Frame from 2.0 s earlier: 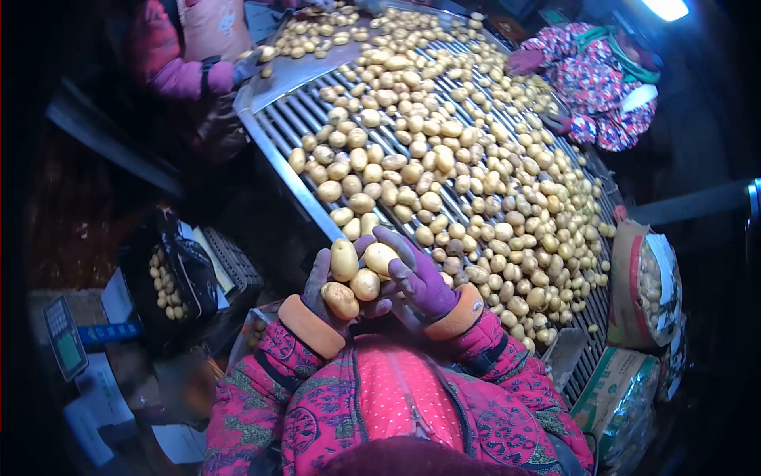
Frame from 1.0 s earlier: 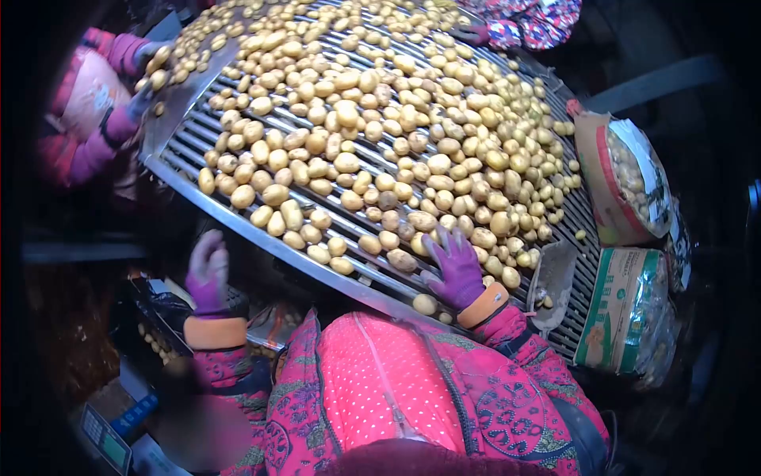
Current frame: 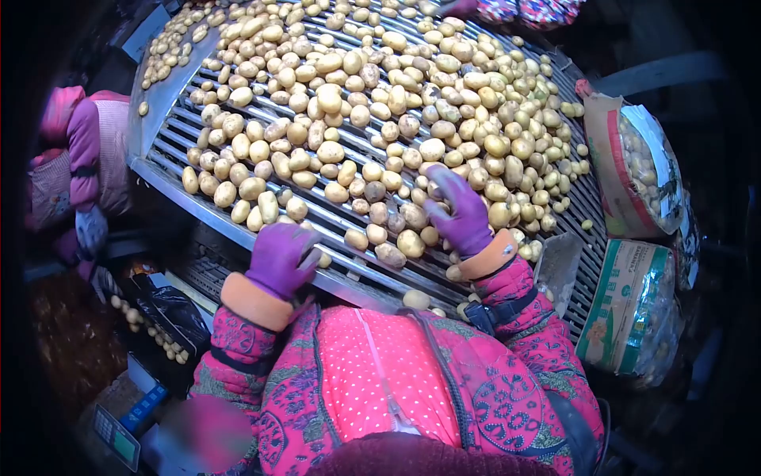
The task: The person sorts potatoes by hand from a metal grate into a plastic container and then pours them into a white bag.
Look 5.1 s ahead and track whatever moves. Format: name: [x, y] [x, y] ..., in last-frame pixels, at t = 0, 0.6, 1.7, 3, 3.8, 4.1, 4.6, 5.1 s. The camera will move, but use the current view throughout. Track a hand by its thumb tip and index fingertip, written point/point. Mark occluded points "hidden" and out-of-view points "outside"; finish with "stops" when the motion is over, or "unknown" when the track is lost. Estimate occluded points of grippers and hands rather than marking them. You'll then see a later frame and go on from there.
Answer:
handful of small brownish potatoes: hidden hidden [302, 218] [346, 237] [286, 279] [240, 356] hidden hidden
left hand: [321, 256]/[322, 243] [376, 212]/[375, 207] [311, 214]/[302, 196] [334, 223]/[370, 213] [246, 280]/[279, 251] [221, 355]/[228, 343] [267, 206]/[262, 166] [203, 142]/[206, 122]
right hand: [423, 207]/[424, 175] [440, 229]/[443, 202] [393, 258]/[382, 242] [348, 291]/[332, 261] [349, 295]/[335, 263] [404, 263]/[399, 236] [429, 252]/[443, 219] [438, 246]/[444, 219]

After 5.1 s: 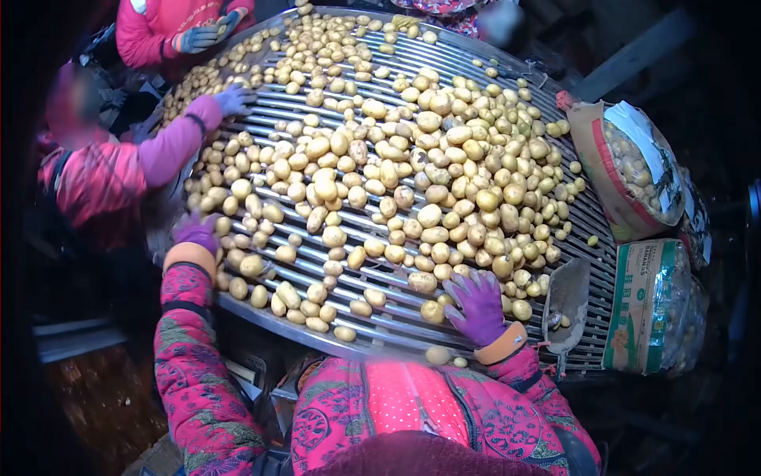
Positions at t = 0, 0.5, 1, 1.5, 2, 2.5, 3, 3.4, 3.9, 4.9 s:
handful of yellow potatoes: hidden hidden [321, 284] [305, 306] [284, 302] [270, 319] [315, 325] [332, 365] [283, 418] hidden
round yellow potato: hidden hidden hidden hidden hidden hidden [356, 290] [337, 332] [275, 396] hidden
left hand: [218, 238]/[216, 218] [325, 213]/[329, 201] [313, 258]/[327, 258] [290, 289]/[319, 271] [262, 281]/[289, 269] [244, 299]/[269, 284] [277, 305]/[314, 288] [287, 332]/[334, 308] [250, 406]/[268, 383] outside
right hand: [447, 307]/[449, 282] [343, 152]/[333, 129] [343, 211]/[334, 191] [330, 175]/[317, 152] [319, 183]/[313, 176] [340, 185]/[335, 175] [360, 296]/[339, 271] [347, 336]/[328, 308] [371, 309]/[358, 294] [344, 359]/[322, 339]

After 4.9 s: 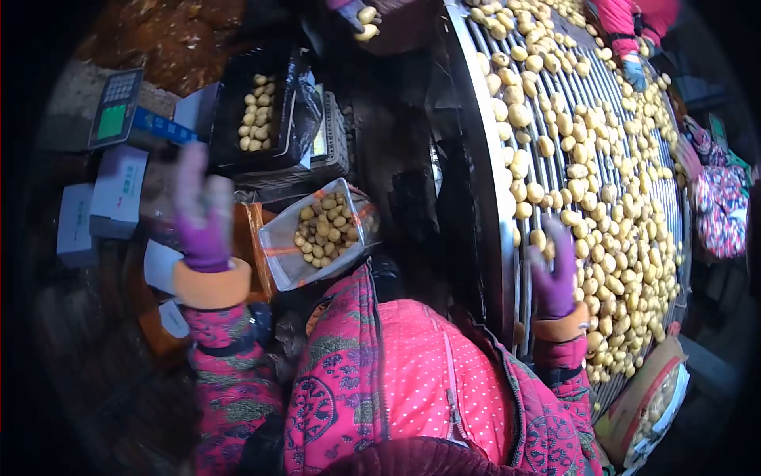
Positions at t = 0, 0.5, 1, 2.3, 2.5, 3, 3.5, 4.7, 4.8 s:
large oval yellow potato: hidden hidden hidden hidden hidden [325, 207] [279, 195] [348, 230] [371, 224]
small yellow potato: hidden hidden hidden hidden hidden [317, 224] [271, 218] [313, 260] [296, 244]
left hand: [216, 180]/[194, 152] [301, 275]/[295, 262] [326, 236]/[328, 225] [352, 217]/[350, 206] [353, 216]/[351, 205] [319, 206]/[334, 198] [255, 190]/[286, 173] [314, 243]/[325, 200] [278, 208]/[307, 197]
right hand: [531, 251]/[548, 221] [494, 275]/[502, 236] [502, 281]/[511, 241] [519, 292]/[534, 255] [524, 297]/[544, 263] [505, 280]/[512, 242] [498, 270]/[505, 234] [344, 229]/[343, 206] [373, 219]/[373, 199]

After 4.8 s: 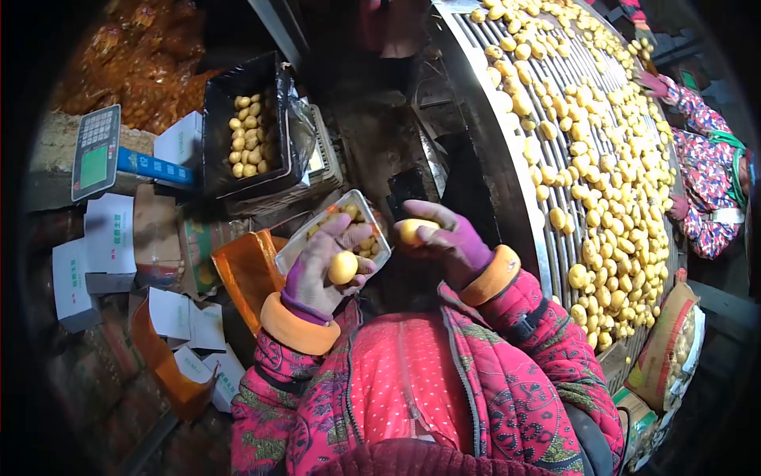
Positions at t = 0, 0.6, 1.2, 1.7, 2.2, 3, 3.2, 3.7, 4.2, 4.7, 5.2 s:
large oval yellow potato: [416, 232] [433, 237] [446, 233] [423, 242] [428, 243] [429, 251] [427, 252] [374, 260] [389, 301] [424, 298] [408, 307]
small yellow potato: [342, 267] [328, 255] [317, 270] hidden hidden hidden hidden hidden hidden hidden hidden
large round yellow potato: hidden hidden hidden hidden hidden hidden hidden [289, 268] [314, 287] [346, 304] [347, 310]
oval yellow potato: hidden hidden hidden hidden hidden hidden [362, 251] [326, 258] [347, 279] [379, 265] [368, 278]
left hand: [319, 232]/[341, 215] [309, 248]/[321, 218] [322, 278]/[322, 259] [345, 252]/[344, 242] [346, 255]/[343, 241] [358, 251]/[361, 246] [358, 256]/[356, 242] [258, 271]/[304, 252] [289, 297]/[334, 267] [355, 337]/[340, 271] [371, 330]/[341, 286]
right hand: [422, 226]/[409, 207] [438, 233]/[423, 219] [447, 231]/[439, 219] [425, 242]/[421, 237] [429, 243]/[428, 239] [428, 252]/[426, 247] [425, 250]/[422, 248] [360, 262]/[354, 252] [360, 301]/[331, 269] [401, 283]/[366, 266] [381, 291]/[358, 283]

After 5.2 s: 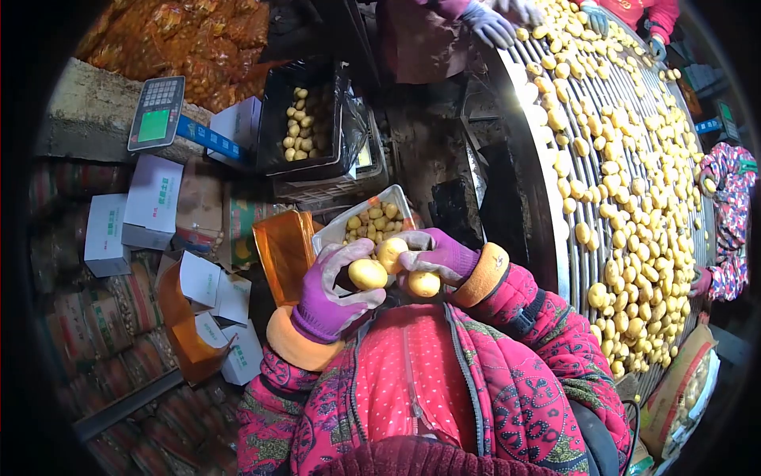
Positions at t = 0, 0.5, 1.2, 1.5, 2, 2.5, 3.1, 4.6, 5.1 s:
large oval yellow potato: [423, 283] [402, 274] [341, 182] [328, 215] hidden hidden hidden hidden hidden
large round yellow potato: [367, 274] [342, 262] [256, 124] hidden hidden hidden hidden hidden hidden
oval yellow potato: [392, 253] [375, 250] [281, 123] hidden hidden hidden hidden hidden hidden
left hand: [385, 296]/[366, 249] [361, 278]/[344, 245] [266, 177]/[265, 169] [341, 224]/[334, 194] [346, 239]/[338, 221] [370, 259]/[369, 263] [393, 289]/[392, 289] [381, 253]/[381, 251] [357, 271]/[354, 269]
right hand: [400, 261]/[382, 256] [378, 244]/[369, 251] [325, 157]/[325, 165] [325, 189]/[322, 198] [551, 193]/[567, 162] [539, 238]/[552, 193] [559, 236]/[564, 191] [555, 234]/[563, 189] [553, 231]/[564, 192]

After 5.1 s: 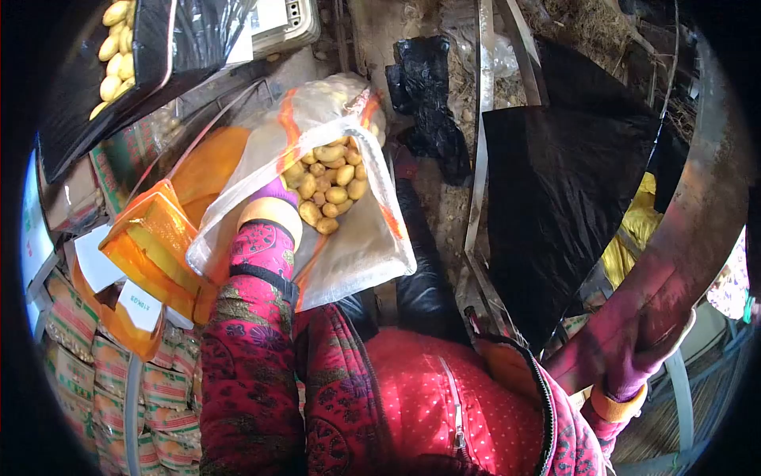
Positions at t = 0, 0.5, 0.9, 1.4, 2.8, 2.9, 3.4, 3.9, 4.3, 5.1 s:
pair of yellow potatoes: hidden [311, 207] [288, 275] [282, 237] [323, 210] [314, 247] [320, 315] [238, 337] [210, 336] [212, 395]
left hand: [280, 215]/[275, 207] [307, 206]/[310, 177] [250, 261]/[290, 225] [272, 212]/[290, 215] [328, 203]/[338, 181] [319, 250]/[332, 209] [336, 338]/[336, 279] [255, 357]/[232, 303] [223, 353]/[205, 312] [222, 416]/[199, 356]
right hand: [638, 328]/[686, 306] [631, 330]/[681, 307] [631, 328]/[680, 303] [632, 324]/[680, 302] [636, 324]/[680, 300] [635, 320]/[680, 300] [631, 322]/[681, 300] [320, 251]/[317, 228] [325, 151]/[331, 139] [206, 350]/[226, 361]

